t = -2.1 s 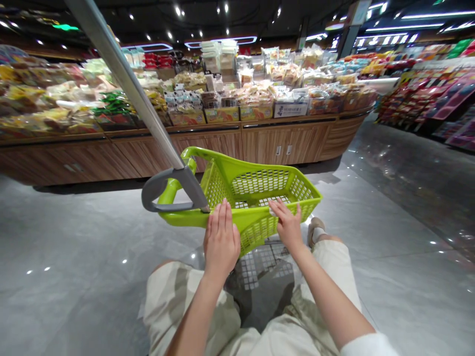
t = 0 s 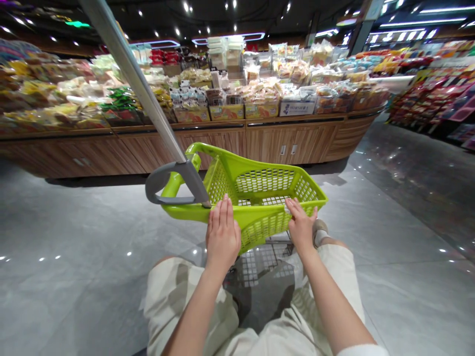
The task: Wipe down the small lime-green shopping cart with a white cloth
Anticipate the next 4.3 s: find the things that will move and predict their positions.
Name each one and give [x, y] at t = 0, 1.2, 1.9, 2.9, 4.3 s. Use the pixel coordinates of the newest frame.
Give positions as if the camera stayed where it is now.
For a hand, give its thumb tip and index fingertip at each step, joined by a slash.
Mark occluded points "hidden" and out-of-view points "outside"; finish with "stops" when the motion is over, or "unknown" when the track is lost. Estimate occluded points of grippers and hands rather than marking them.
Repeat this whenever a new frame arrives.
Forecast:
right hand: [290, 220]/[279, 200] [283, 225]/[268, 202] [282, 225]/[266, 203] [257, 224]/[243, 203] [245, 225]/[231, 206]

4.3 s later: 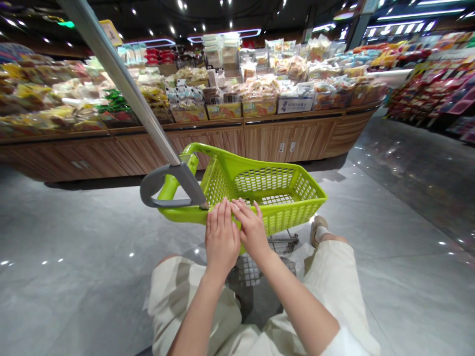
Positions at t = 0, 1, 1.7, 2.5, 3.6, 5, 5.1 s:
small lime-green shopping cart: [241, 194] [236, 198] [228, 199] stops
left hand: [233, 223]/[231, 201] [273, 223]/[279, 200] [268, 228]/[269, 202] [267, 226]/[267, 201] [264, 228]/[263, 203] [267, 223]/[265, 202] [267, 224]/[265, 202]
right hand: [246, 223]/[231, 204] [307, 220]/[296, 204] [313, 217]/[301, 204] [289, 215]/[282, 203] [307, 217]/[295, 205] [283, 217]/[274, 203] [273, 220]/[262, 205]

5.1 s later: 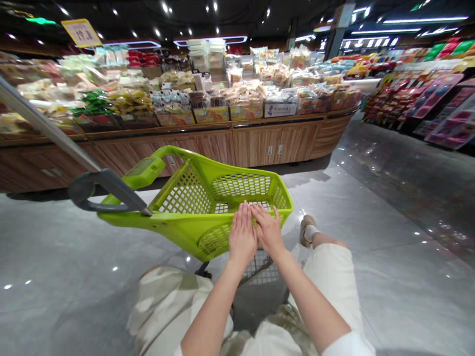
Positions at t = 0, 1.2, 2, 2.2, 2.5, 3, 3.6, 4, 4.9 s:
right hand: [259, 222]/[248, 208] [259, 221]/[250, 207] [285, 218]/[275, 206] [265, 220]/[257, 206] [278, 222]/[267, 207] [266, 222]/[255, 207] [266, 222]/[254, 207] [279, 217]/[269, 204] [272, 222]/[259, 209]

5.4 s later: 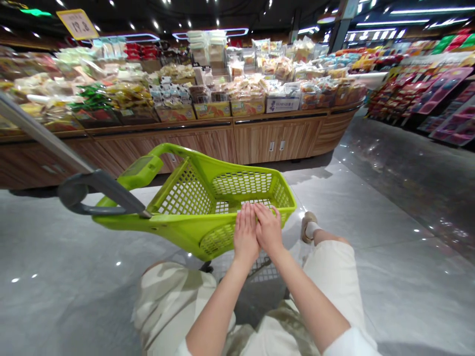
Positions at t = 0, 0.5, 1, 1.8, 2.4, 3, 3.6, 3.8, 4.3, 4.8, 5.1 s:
right hand: [261, 220]/[251, 206] [277, 218]/[269, 203] [293, 216]/[283, 203] [264, 223]/[255, 206] [266, 221]/[256, 206] [270, 220]/[261, 205] [282, 218]/[273, 204] [263, 223]/[252, 208] [273, 218]/[263, 205] [295, 216]/[285, 204] [261, 223]/[251, 208]

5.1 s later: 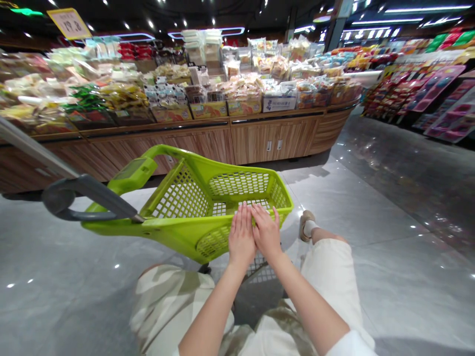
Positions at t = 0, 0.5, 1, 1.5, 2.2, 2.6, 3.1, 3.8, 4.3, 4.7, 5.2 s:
right hand: [259, 223]/[248, 208] [267, 222]/[256, 207] [284, 216]/[275, 203] [291, 216]/[280, 204] [292, 215]/[282, 204] [261, 223]/[250, 208] [271, 218]/[262, 206] [262, 220]/[252, 207] [290, 214]/[280, 204] [268, 220]/[256, 207] [263, 220]/[252, 207]

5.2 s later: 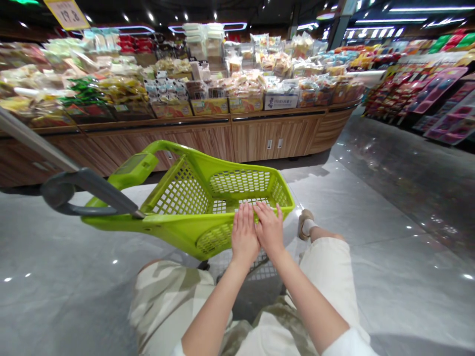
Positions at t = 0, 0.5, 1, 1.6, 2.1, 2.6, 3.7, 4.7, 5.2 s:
right hand: [263, 219]/[253, 206] [291, 214]/[281, 203] [287, 216]/[276, 204] [279, 217]/[266, 205] [261, 220]/[250, 206] [269, 218]/[260, 205] [292, 214]/[281, 203] [261, 220]/[250, 207] [282, 216]/[273, 203]

